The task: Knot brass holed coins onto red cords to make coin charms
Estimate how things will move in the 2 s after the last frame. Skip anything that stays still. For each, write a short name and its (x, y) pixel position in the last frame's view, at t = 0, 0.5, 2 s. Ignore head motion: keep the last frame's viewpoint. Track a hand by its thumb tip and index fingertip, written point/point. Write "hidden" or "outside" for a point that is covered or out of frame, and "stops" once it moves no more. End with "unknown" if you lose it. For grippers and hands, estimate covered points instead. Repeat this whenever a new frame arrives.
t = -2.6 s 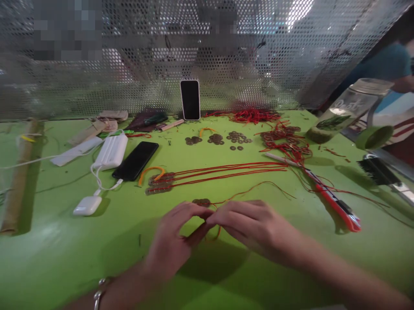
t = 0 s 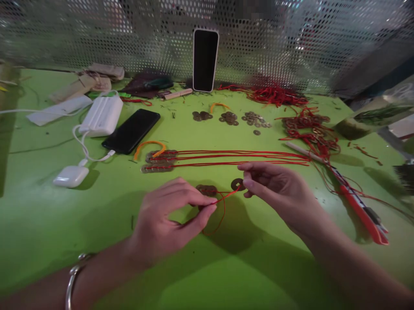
red cord with knotted coins: (218, 195) (218, 196) (226, 207)
brass holed coin: (237, 184) (239, 187) (231, 203)
left hand: (212, 206)/(216, 206) (212, 205)/(216, 205) (232, 212)/(234, 202)
right hand: (243, 183)/(239, 169) (244, 185)/(243, 168) (230, 211)/(234, 189)

